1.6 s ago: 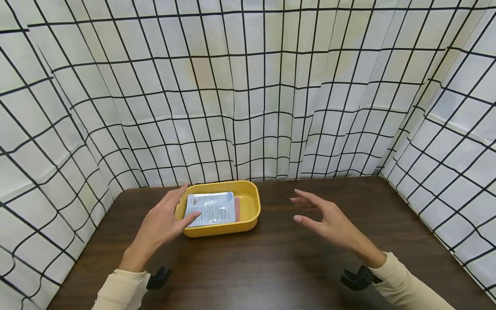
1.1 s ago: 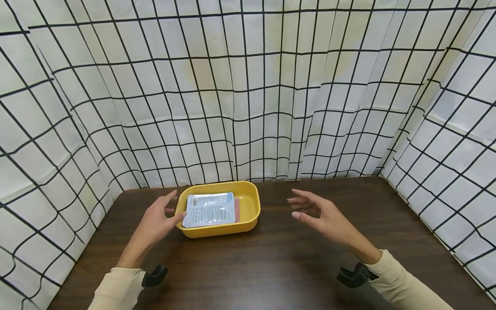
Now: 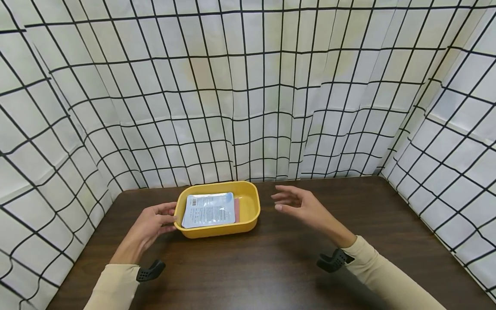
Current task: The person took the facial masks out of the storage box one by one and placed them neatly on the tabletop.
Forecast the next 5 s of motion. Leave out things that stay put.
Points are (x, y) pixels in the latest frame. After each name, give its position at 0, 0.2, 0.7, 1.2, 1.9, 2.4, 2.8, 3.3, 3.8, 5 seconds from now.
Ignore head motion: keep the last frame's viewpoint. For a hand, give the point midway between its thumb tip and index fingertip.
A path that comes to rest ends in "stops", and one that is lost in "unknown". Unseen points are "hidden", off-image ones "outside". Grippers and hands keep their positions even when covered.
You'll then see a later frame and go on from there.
right hand: (266, 197) (262, 195) (250, 190) (239, 185) (224, 184) (218, 187) (212, 190) (214, 189) (219, 195) (211, 207)

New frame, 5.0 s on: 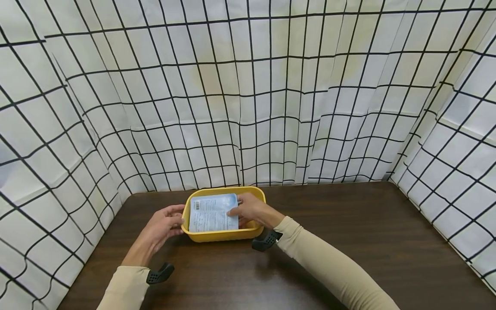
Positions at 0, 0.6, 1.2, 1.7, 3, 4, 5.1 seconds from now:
pale blue facial mask packet with printed text: (214, 213) (221, 206) (239, 204) (256, 204) (289, 206) (297, 215) (295, 219)
right hand: (218, 211) (226, 201) (244, 199) (261, 199) (294, 201) (301, 207) (303, 208)

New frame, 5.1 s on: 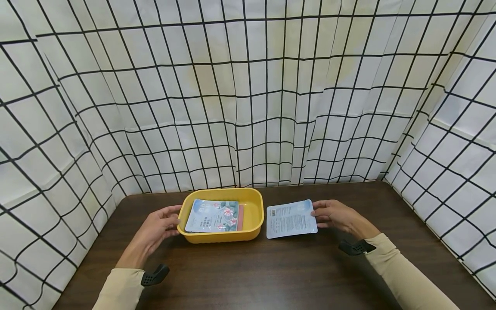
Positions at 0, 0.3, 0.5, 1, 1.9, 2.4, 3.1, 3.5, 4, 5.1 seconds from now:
right hand: (299, 208) (299, 209) (301, 210) (303, 209) (295, 202) (289, 198) (273, 194) (266, 192) (257, 192) (244, 195)

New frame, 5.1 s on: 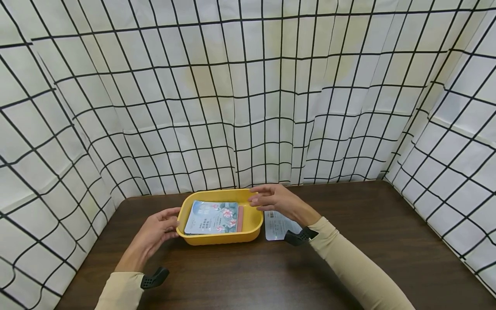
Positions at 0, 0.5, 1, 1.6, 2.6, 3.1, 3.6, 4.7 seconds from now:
blue facial mask packet with pink flowers: (213, 218) (213, 218) (213, 218) (213, 218) (210, 216) (211, 217) (209, 215) (221, 210)
right hand: (243, 196) (234, 195) (226, 199) (218, 201) (223, 201) (216, 204) (212, 212) (223, 199)

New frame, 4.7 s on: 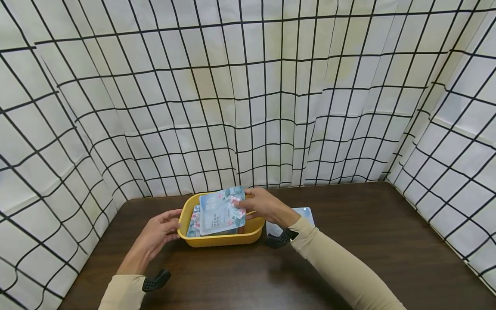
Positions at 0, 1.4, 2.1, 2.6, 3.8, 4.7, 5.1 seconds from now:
blue facial mask packet with pink flowers: (222, 211) (267, 200) (291, 201) (308, 204) (342, 221) stops
right hand: (224, 201) (270, 191) (295, 192) (313, 195) (346, 209) (350, 209) (351, 210)

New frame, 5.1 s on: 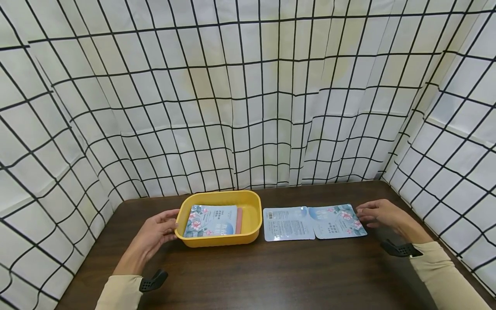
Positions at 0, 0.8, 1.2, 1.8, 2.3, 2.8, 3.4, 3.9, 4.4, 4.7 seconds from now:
right hand: (347, 209) (324, 196) (304, 193) (284, 190) (266, 190) (251, 191) (241, 193) (235, 195) (229, 196) (226, 196)

